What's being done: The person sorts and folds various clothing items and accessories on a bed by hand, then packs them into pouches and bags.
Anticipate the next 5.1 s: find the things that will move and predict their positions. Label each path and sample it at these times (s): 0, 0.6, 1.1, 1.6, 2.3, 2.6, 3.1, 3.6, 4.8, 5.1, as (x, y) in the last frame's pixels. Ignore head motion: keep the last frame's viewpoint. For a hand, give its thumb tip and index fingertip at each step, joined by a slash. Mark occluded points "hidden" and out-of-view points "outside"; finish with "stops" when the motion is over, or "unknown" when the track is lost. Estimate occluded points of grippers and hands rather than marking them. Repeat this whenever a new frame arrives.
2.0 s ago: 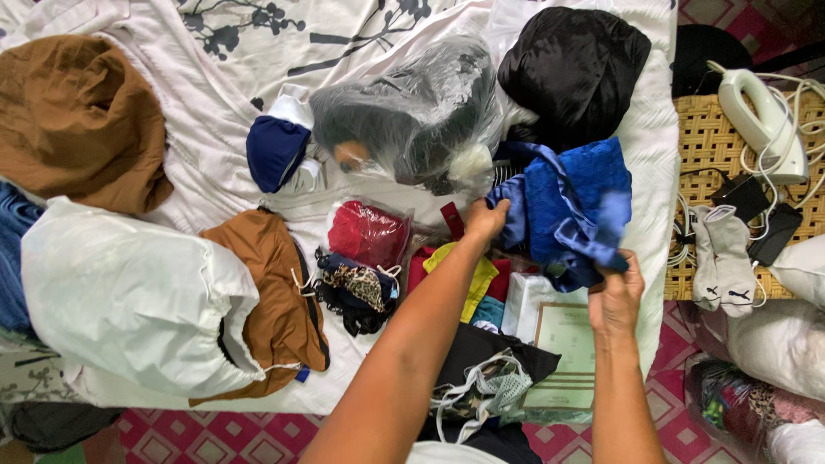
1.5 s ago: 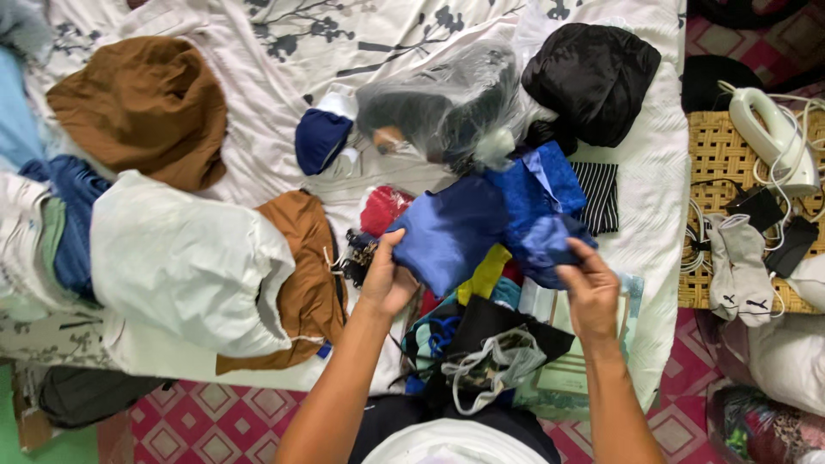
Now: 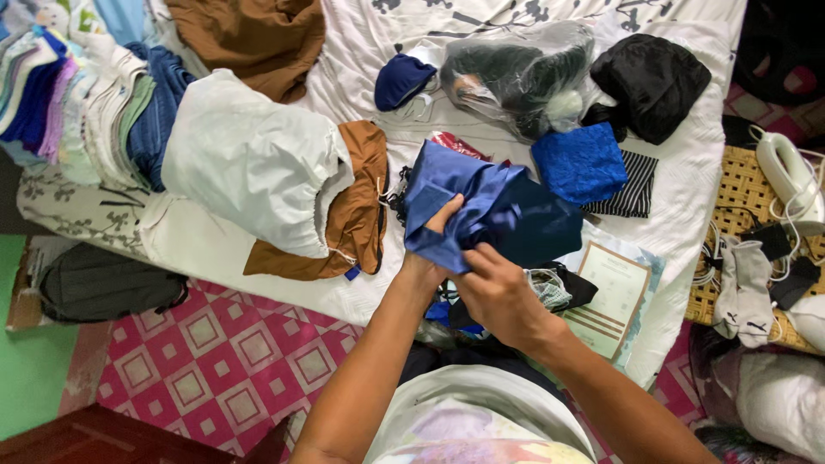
navy blue satin garment: (487, 214) (585, 206) (644, 82) (657, 87) stops
folded royal blue cloth: (579, 164) (579, 164) (579, 164) (597, 167) (611, 175) stops
blue camouflage underwear: hidden hidden hidden hidden hidden hidden hidden (396, 258) (420, 266) (437, 294)
black mesh underwear: (414, 229) (414, 229) (414, 229) (414, 229) (414, 229) (414, 229) (414, 229) (422, 214) (516, 262) (509, 280)
left hand: (458, 198)/(466, 196) (551, 181)/(535, 159) (560, 175)/(553, 159) (535, 189)/(530, 178) (454, 223)/(451, 213) (435, 239)/(427, 234) (426, 212)/(417, 214) (390, 255)/(388, 256) (419, 272)/(415, 254) (425, 307)/(422, 273)
right hand: (458, 274)/(467, 275) (607, 179)/(607, 174) (633, 99)/(650, 107) (622, 172)/(624, 162) (469, 166)/(484, 135) (477, 143)/(483, 122) (431, 207)/(435, 189) (438, 207)/(439, 193) (534, 270)/(515, 253) (538, 281)/(525, 252)

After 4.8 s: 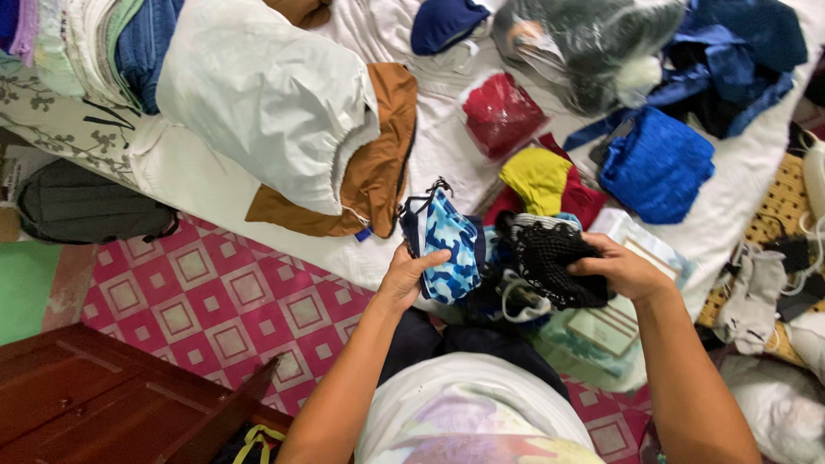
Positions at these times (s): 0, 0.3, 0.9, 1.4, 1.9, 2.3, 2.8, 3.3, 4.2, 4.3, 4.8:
leopard print underwear: hidden hidden hidden hidden (485, 317) (501, 313) (492, 312) (507, 343) hidden hidden hidden
blue camouflage underwear: (447, 247) (460, 277) (452, 277) (475, 278) hidden hidden hidden (476, 291) hidden hidden hidden
black mesh underwear: (554, 258) (538, 271) (514, 251) hidden hidden hidden hidden hidden hidden hidden hidden
black and white underwear: hidden hidden (546, 327) (496, 332) (514, 299) (543, 296) (535, 296) hidden hidden hidden hidden
yellow underwear: (536, 178) (536, 178) (536, 178) (536, 178) (536, 178) (536, 178) (536, 178) (536, 178) (536, 178) (536, 178) (561, 170)
bunch of black and blue small garments: (513, 296) (513, 296) (513, 296) (513, 296) (513, 296) (513, 296) (513, 296) (513, 296) (537, 277) (539, 271) (544, 276)
left hand: (447, 254)/(442, 232) (446, 291)/(445, 253) (433, 273)/(441, 265) (471, 292)/(490, 297) (503, 314)/(505, 289) (486, 296)/(499, 285) (469, 288)/(487, 274) (492, 315)/(495, 291) (521, 318)/(550, 297) (526, 332)/(555, 299) (529, 332)/(534, 295)
right hand: (571, 268)/(552, 245) (566, 275)/(557, 242) (584, 356)/(565, 346) (513, 317)/(494, 292) (509, 310)/(532, 276) (559, 299)/(546, 274) (525, 309)/(522, 284) (505, 356)/(511, 318) (558, 265)/(575, 243) (570, 234)/(582, 224) (570, 185)/(573, 169)

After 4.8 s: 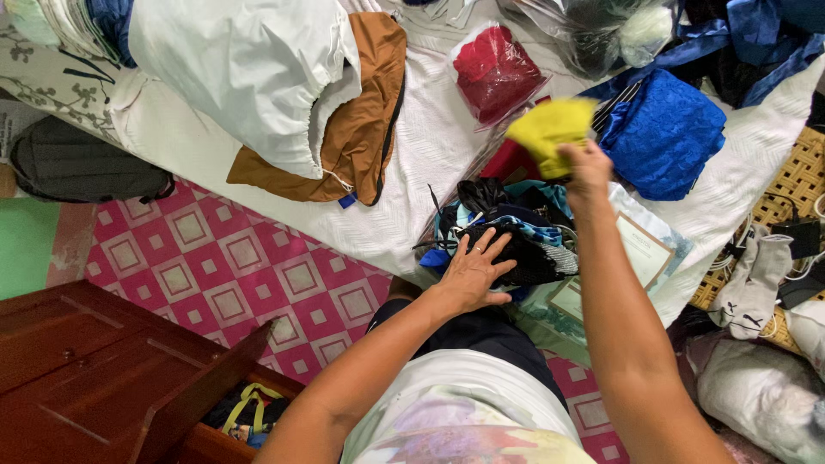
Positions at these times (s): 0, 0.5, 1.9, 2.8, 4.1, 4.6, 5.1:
leopard print underwear: hidden hidden (574, 214) (555, 241) (534, 272) (502, 235) (516, 248)
yellow underwear: (552, 131) (533, 261) (520, 286) stops
left hand: (506, 301)/(514, 264) (469, 237)/(468, 226) (486, 266)/(503, 238) (474, 206)/(471, 200) (430, 274)/(437, 267) (470, 257)/(462, 212) (504, 265)/(503, 182)
right hand: (562, 148)/(568, 131) (550, 271)/(546, 255) (639, 221)/(640, 219) (660, 242)/(673, 243) (667, 313)/(671, 300) (539, 236)/(567, 201) (514, 268)/(528, 229)

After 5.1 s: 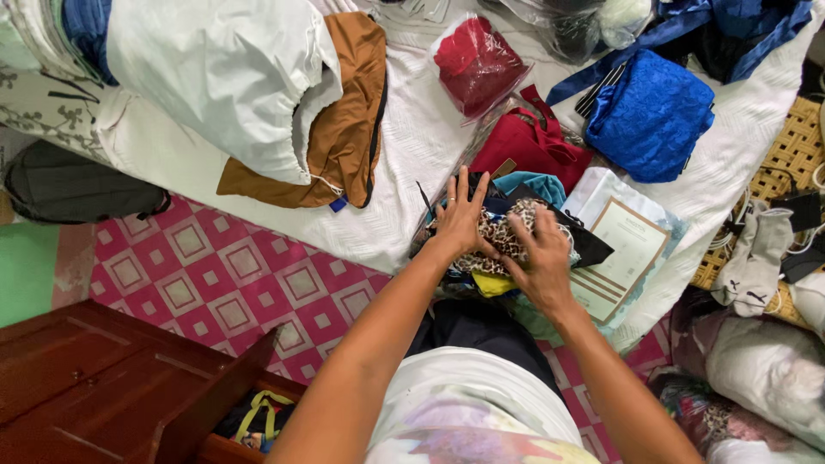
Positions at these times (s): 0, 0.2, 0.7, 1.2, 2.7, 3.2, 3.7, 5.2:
red garment in clear plastic pouch: (480, 67) (480, 67) (480, 67) (480, 67) (480, 67) (480, 67) (480, 67) (492, 83)
leopard print underwear: (505, 240) (514, 246) (533, 261) (495, 279) (517, 302) (575, 311) (511, 238) (516, 240)
yellow underwear: (492, 282) (492, 282) (495, 287) (499, 297) hidden hidden (535, 269) (545, 269)
bunch of black and blue small garments: (509, 229) (510, 231) (514, 239) (515, 245) (533, 231) (555, 248) (519, 199) (515, 174)
left hand: (494, 258)/(488, 173) (490, 256)/(488, 217) (496, 261)/(507, 216) (510, 274)/(484, 211) (524, 282)/(529, 223) (530, 285)/(534, 219) (501, 230)/(478, 191) (488, 110)/(477, 81)
right hand: (504, 260)/(515, 219) (528, 275)/(552, 275) (529, 283)/(541, 263) (529, 285)/(550, 278) (530, 279)/(554, 244) (579, 264)/(571, 250) (526, 220)/(548, 200) (512, 206)/(548, 150)

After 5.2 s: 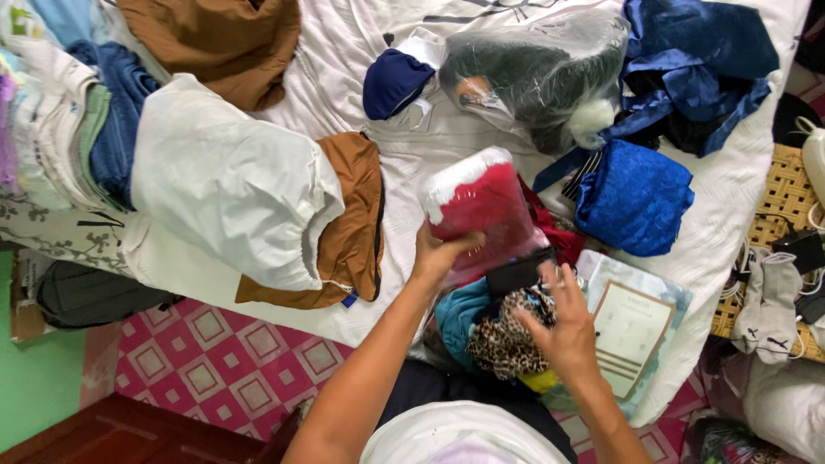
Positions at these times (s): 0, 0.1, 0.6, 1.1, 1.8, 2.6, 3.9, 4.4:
red garment in clear plastic pouch: (480, 213) (487, 241) (497, 315) (475, 338) (439, 368) (445, 386) (445, 270) (445, 270)
left hand: (480, 240)/(467, 212) (489, 271)/(478, 241) (496, 332)/(470, 300) (467, 355)/(457, 324) (429, 386)/(418, 318) (430, 403)/(417, 341) (535, 432)/(559, 406) outside
right hand: (515, 320)/(541, 268) (517, 306)/(544, 266) (534, 319)/(526, 306) (515, 350)/(510, 331) (439, 371)/(484, 336) (448, 384)/(470, 368) (549, 455)/(571, 426) outside

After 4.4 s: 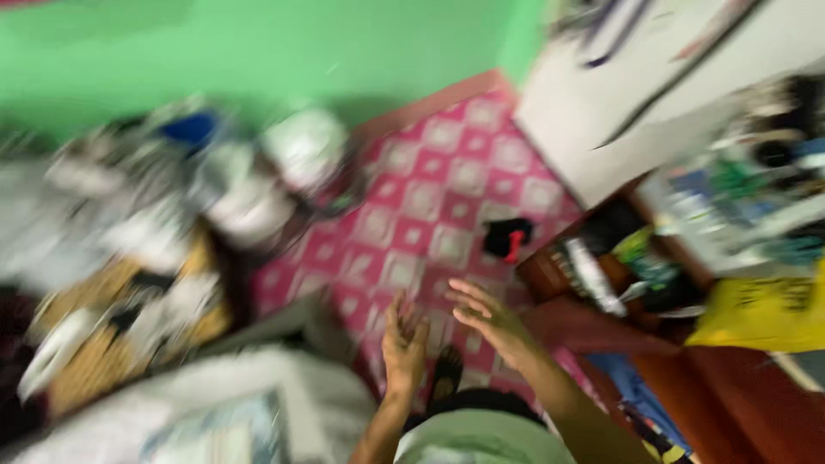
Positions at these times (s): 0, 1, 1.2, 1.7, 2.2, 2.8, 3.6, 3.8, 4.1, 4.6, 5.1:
left hand: (425, 323)/(401, 293) outside outside outside outside outside outside outside outside outside outside
right hand: (459, 315)/(453, 286) outside outside outside unknown

